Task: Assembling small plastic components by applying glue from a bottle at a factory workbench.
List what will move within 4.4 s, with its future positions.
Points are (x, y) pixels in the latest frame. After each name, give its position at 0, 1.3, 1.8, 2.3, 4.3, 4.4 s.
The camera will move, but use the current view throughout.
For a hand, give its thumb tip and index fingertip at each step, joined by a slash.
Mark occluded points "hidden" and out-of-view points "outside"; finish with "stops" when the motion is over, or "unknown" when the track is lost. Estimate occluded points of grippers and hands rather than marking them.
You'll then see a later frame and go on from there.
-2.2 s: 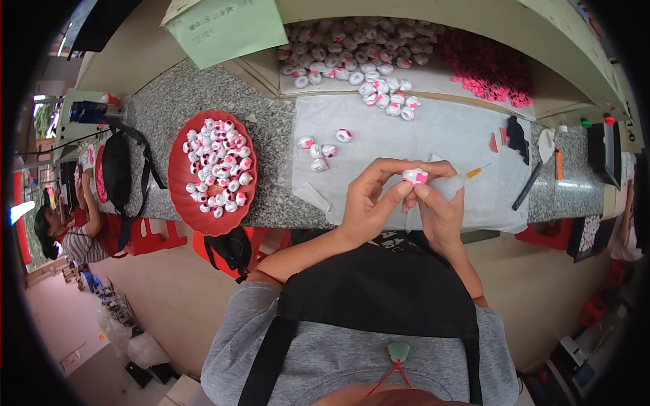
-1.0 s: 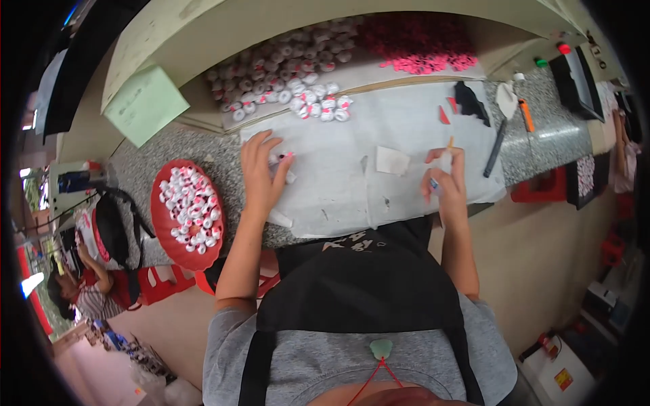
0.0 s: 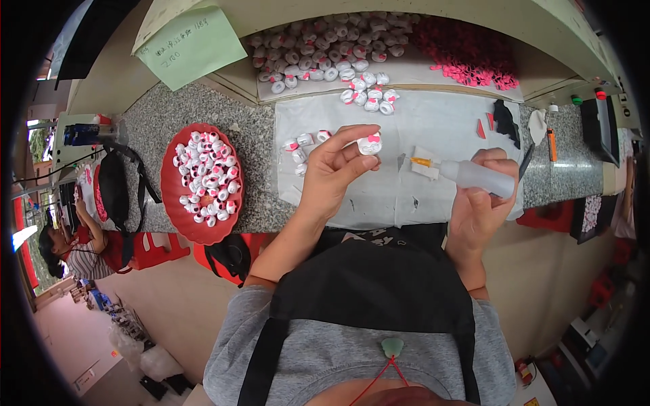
translucent glue bottle with orange nozzle: (475, 178) (439, 211) (437, 214) (431, 214) (442, 150) (445, 152)
white and pink plastic toy head: (370, 144) (375, 154) (378, 155) (380, 159) (377, 148) (375, 147)
left hand: (371, 157)/(373, 132) (374, 170)/(371, 136) (378, 170)/(374, 138) (380, 175)/(380, 145) (378, 166)/(375, 133) (377, 165)/(373, 132)
right hand: (463, 186)/(489, 166) (414, 219)/(451, 202) (413, 222)/(450, 205) (406, 223)/(442, 208) (410, 153)/(414, 147) (412, 154)/(416, 148)

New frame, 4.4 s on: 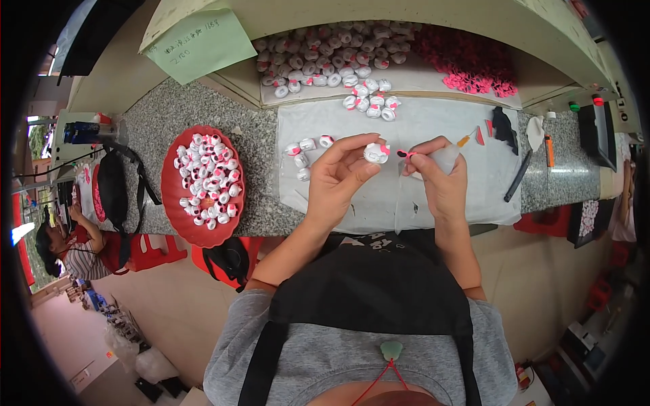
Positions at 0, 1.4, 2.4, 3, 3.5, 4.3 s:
translucent glue bottle with orange nozzle: (445, 157) (421, 179) (423, 182) (427, 173) (445, 170) (455, 220)
white and pink plastic toy head: (377, 152) (388, 178) (387, 184) (349, 158) (340, 154) (321, 148)
white and pink plastic toy head: (350, 103) (350, 103) (350, 103) (350, 103) (345, 103) (374, 159)
small pink and black plastic piece: (404, 154) (391, 182) (392, 187) hidden hidden hidden
left hand: (378, 171)/(375, 138) (380, 188)/(386, 166) (384, 193)/(384, 170) (353, 168)/(353, 153) (347, 111)/(342, 100) (373, 175)/(368, 140)
right hand: (412, 160)/(417, 154) (387, 191)/(391, 167) (394, 194)/(392, 174) (404, 174)/(402, 152) (435, 178)/(441, 148) (426, 232)/(472, 208)

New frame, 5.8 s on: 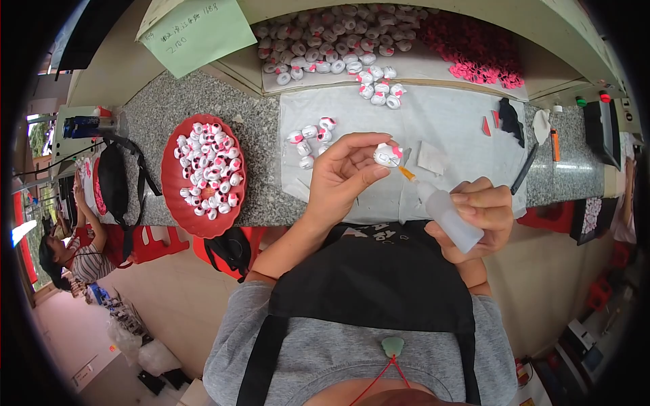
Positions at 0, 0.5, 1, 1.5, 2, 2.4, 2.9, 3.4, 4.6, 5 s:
translucent glue bottle with orange nozzle: (451, 218) (445, 218) (452, 194) (468, 85) (464, 87) (439, 155) (433, 158) (420, 163) stops
white and pink plastic toy head: (388, 154) (386, 156) (383, 146) (339, 128) (345, 129) (375, 137) (385, 151) (388, 164) (379, 158) (381, 162)
small pink and black plastic piece: hidden hidden hidden hidden (448, 78) (393, 157) (386, 156) (391, 168) stops
left hand: (385, 173)/(382, 137) (386, 174)/(388, 143) (376, 164)/(375, 133) (337, 143)/(325, 114) (346, 142)/(337, 113) (373, 151)/(372, 126) (380, 162)/(384, 140) (379, 173)/(383, 150) (376, 170)/(375, 145) (377, 171)/(380, 149)
right hand: (420, 226)/(463, 210) (415, 227)/(456, 211) (427, 202)/(465, 182) (464, 86)/(470, 78) (455, 90)/(460, 82) (405, 159)/(409, 153) (398, 160)/(403, 147) (387, 177)/(387, 149) (387, 168)/(379, 142) (388, 173)/(383, 150)

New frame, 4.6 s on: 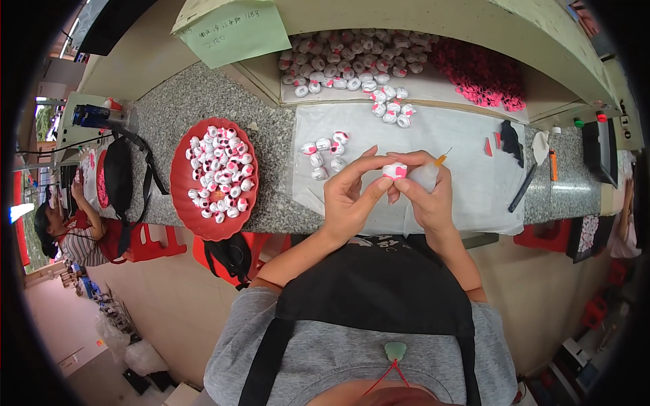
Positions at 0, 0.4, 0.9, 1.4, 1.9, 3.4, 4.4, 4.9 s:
translucent glue bottle with orange nozzle: (425, 176) (425, 178) (428, 185) (429, 186) (437, 188) (489, 198) (451, 230) (455, 231)
white and pink plastic toy head: (395, 171) (396, 175) (396, 176) (398, 176) (408, 183) hidden hidden (349, 155)
white and pink plastic toy head: (390, 117) (390, 117) (390, 117) (390, 117) (390, 117) (390, 159) (390, 167) (394, 170)
small pink and black plastic piece: (399, 174) (400, 178) (400, 178) (401, 178) (414, 185) hidden hidden hidden
left hand: (388, 183)/(388, 160) (388, 184)/(391, 164) (389, 187)/(390, 169) (390, 185)/(391, 167) (399, 189)/(403, 172) (389, 173)/(391, 147) (390, 183)/(387, 149) (393, 186)/(390, 151)
right hand: (398, 182)/(391, 157) (398, 187)/(395, 165) (401, 188)/(396, 164) (405, 186)/(397, 163) (411, 190)/(407, 168) (479, 207)/(503, 184) (426, 236)/(464, 222) (430, 235)/(467, 222)

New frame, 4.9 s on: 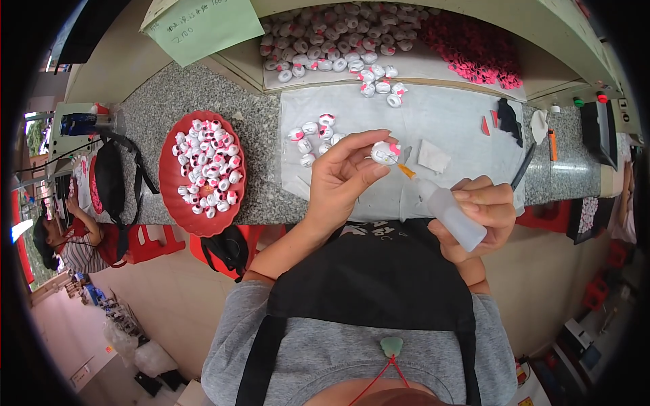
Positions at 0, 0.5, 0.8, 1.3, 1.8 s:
translucent glue bottle with orange nozzle: (454, 217) (448, 215) (445, 216) (472, 143) (456, 63)
white and pink plastic toy head: (386, 152) (387, 154) (384, 152) (326, 122) (343, 129)
left hand: (385, 170)/(380, 132) (386, 173)/(388, 140) (385, 171)/(386, 137) (333, 141)/(321, 107) (348, 144)/(337, 110)
right hand: (427, 222)/(467, 208) (422, 219)/(461, 206) (418, 221)/(456, 208) (456, 147)/(477, 134) (453, 67)/(462, 62)

